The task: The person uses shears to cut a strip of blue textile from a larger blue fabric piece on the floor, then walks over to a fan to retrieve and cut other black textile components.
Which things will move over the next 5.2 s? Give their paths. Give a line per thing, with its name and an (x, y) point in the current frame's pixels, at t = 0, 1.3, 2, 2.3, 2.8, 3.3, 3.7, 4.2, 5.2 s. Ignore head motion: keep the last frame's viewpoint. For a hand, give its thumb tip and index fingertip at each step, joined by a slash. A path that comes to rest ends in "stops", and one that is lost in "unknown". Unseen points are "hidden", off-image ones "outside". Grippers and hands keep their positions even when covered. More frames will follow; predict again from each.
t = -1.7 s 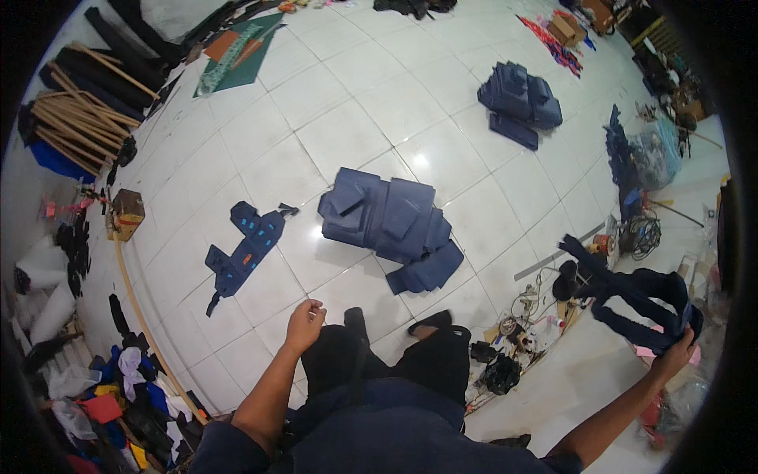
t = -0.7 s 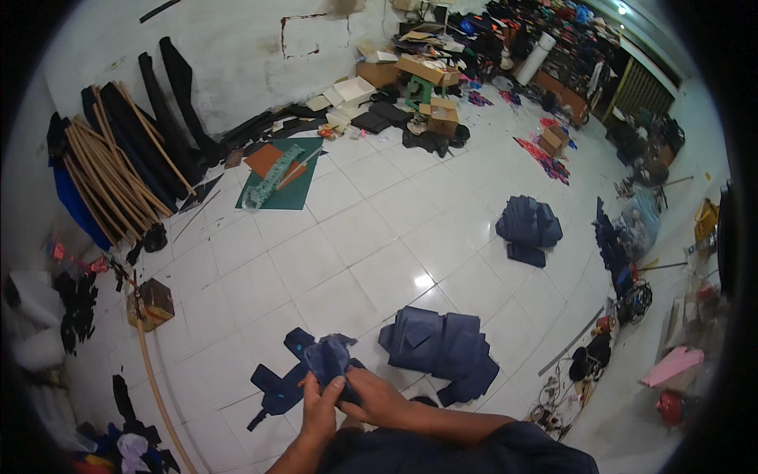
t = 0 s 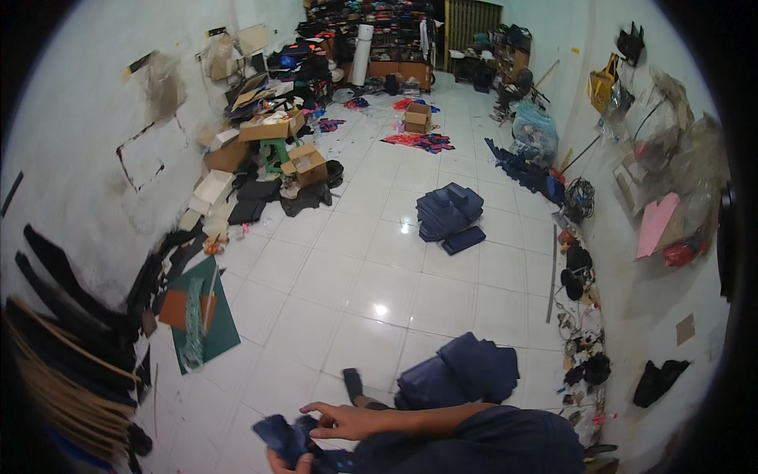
navy blue fabric offcut: (288, 436) (268, 200) (328, 129) (364, 118) (427, 106) (506, 100) hidden hidden hidden
left hand: (307, 454)/(279, 436) (265, 205)/(270, 206) (321, 121)/(327, 124) (362, 108)/(366, 115) (388, 123)/(386, 125) (409, 129)/(407, 132) (437, 97)/(435, 99) (446, 104)/(445, 106) (456, 83)/(456, 84)
right hand: (314, 432)/(305, 416) (272, 195)/(282, 194) (325, 142)/(328, 140) (362, 126)/(367, 127) (426, 103)/(436, 110) (505, 102)/(512, 101) (481, 130)/(483, 136) (507, 93)/(508, 95) (495, 76)/(497, 78)

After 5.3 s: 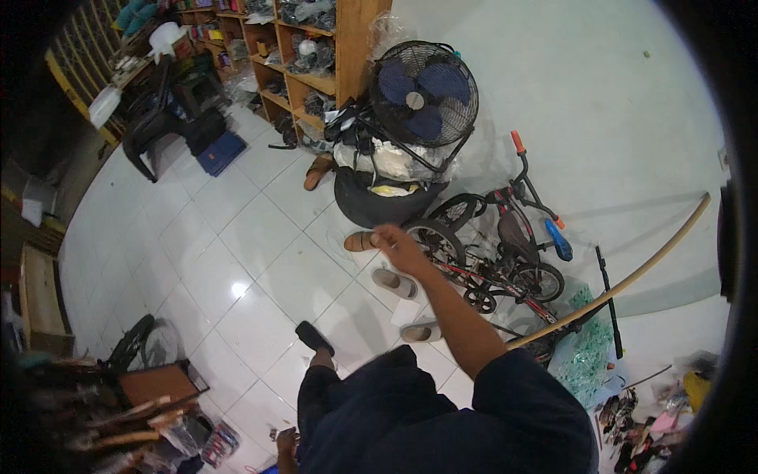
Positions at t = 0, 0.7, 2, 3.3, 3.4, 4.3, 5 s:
long black textile strip: hidden hidden (247, 118) (219, 132) (212, 134) (329, 129) (293, 143)
left hand: (294, 428)/(295, 429) (224, 257)/(223, 258) (162, 68)/(175, 59) unknown
right hand: (376, 246)/(379, 236) (371, 193)/(384, 199) (359, 143)/(348, 139) (362, 130)/(357, 126) (367, 126)/(364, 124) (272, 121)/(277, 120) (370, 132)/(366, 133)

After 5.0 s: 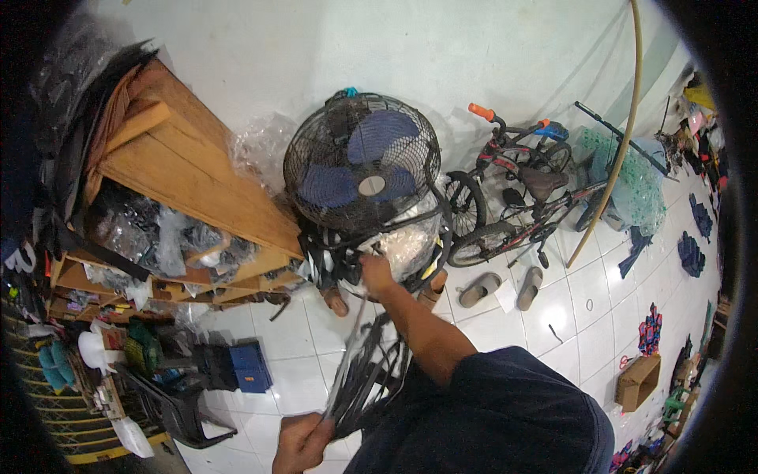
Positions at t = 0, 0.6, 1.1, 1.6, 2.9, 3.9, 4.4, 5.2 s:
long black textile strip: (367, 373) (366, 336) (366, 309) (337, 324) (350, 388) (426, 367) stops
left hand: (324, 420)/(317, 438) (352, 307)/(361, 312) (344, 288)/(351, 299) (326, 345)/(323, 345) (356, 425)/(352, 425) (476, 398)/(465, 400) (570, 340)/(564, 341) (576, 427)/(566, 436)
right hand: (362, 256)/(361, 262) (369, 309)/(371, 311) (384, 314)/(381, 311) (483, 347)/(489, 347) (530, 473)/outside (574, 444)/(571, 447) (626, 383)/(621, 386) (604, 364)/(604, 368)

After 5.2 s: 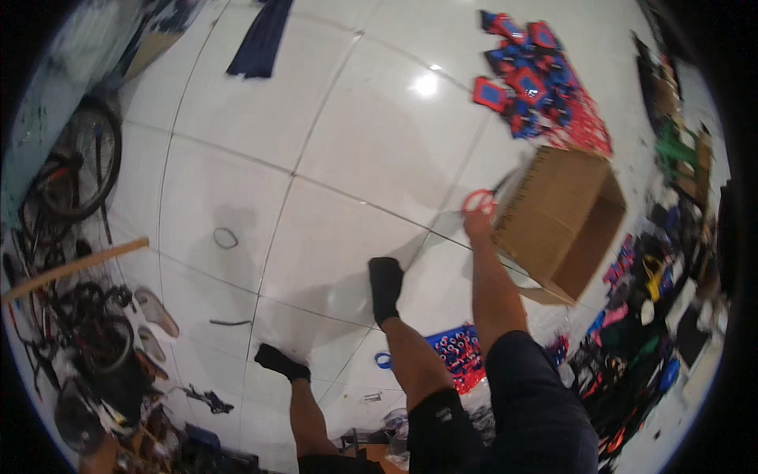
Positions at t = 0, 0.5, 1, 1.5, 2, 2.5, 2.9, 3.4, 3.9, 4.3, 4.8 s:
red-handled shears: (488, 197) (491, 189) (279, 348) (180, 421) (126, 405) (113, 422) (109, 421) (114, 425) (176, 412) (169, 392) (203, 419)
long black textile strip: (211, 401) (211, 401) (211, 401) (211, 401) (194, 392) (174, 417) (174, 417) (176, 424) (224, 376) (244, 344) (231, 386)
left hand: outside outside outside (219, 455)/(223, 451) (129, 409)/(133, 407) (121, 434)/(124, 433) (120, 435)/(123, 434) (130, 450)/(132, 448) (213, 428)/(223, 432) (222, 375)/(230, 377) (217, 423)/(219, 421)
right hand: (459, 216)/(468, 218) (480, 195)/(483, 201) (299, 368)/(288, 350) (187, 430)/(193, 424) (132, 412)/(134, 404) (113, 420)/(120, 418) (110, 418)/(119, 414) (116, 421)/(122, 415) (170, 420)/(179, 425) (171, 415)/(180, 421) (211, 413)/(216, 407)

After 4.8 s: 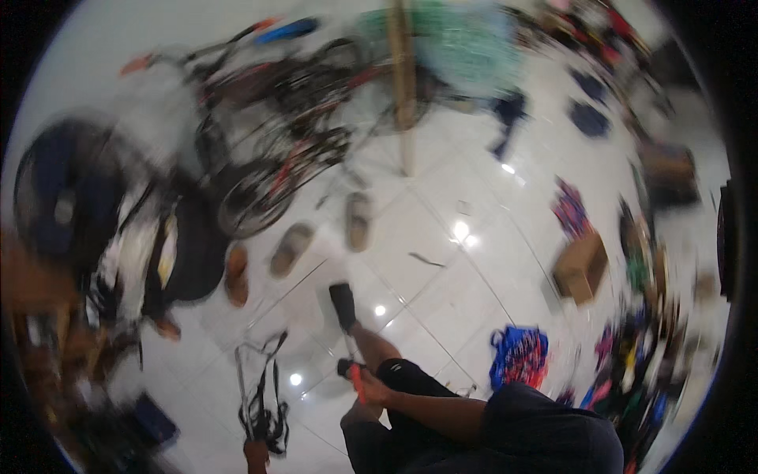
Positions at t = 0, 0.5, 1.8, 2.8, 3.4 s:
red-handled shears: (354, 370) (511, 315) (531, 264) hidden hidden
long black textile strip: (263, 403) hidden (454, 215) hidden (588, 154)
left hand: (264, 427)/(262, 428) (347, 377)/(337, 375) (530, 201)/(516, 194) (561, 135)/(558, 135) (622, 147)/(621, 147)
right hand: (347, 376)/(345, 376) (512, 320)/(506, 322) (529, 264)/(532, 269) (582, 231)/(576, 234) (639, 154)/(638, 151)

